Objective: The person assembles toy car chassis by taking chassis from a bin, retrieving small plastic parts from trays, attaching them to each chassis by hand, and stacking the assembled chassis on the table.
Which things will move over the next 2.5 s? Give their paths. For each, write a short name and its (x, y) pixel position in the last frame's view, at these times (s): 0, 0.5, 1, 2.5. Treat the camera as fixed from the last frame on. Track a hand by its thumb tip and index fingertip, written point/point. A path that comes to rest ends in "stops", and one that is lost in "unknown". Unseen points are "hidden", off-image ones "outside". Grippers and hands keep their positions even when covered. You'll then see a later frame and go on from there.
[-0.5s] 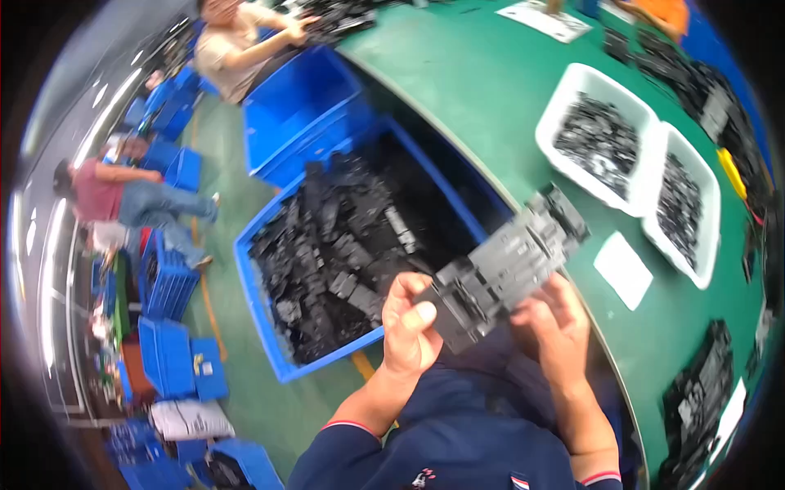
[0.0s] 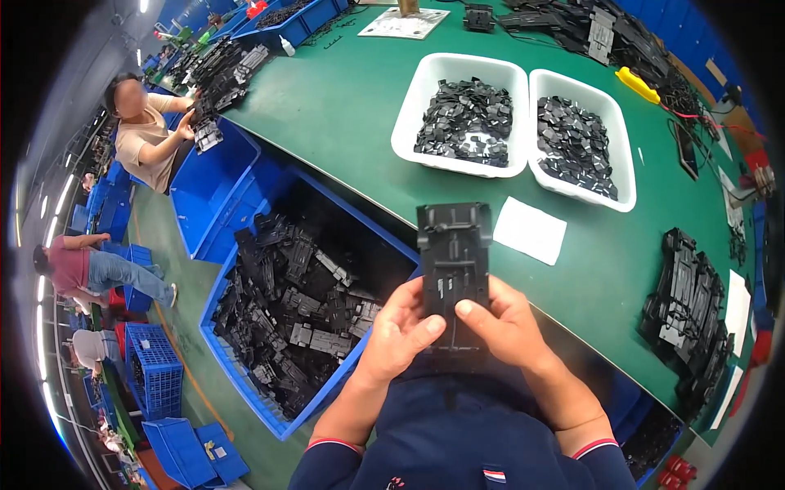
black toy car chassis: (455, 277) (410, 284) (414, 279) (475, 260)
left hand: (442, 320)/(437, 282) (412, 298)/(420, 280) (416, 291)/(425, 277) (480, 287)/(482, 260)
right hand: (464, 304)/(452, 286) (570, 171)/(571, 167) (564, 160)/(566, 158) (579, 241)/(580, 231)

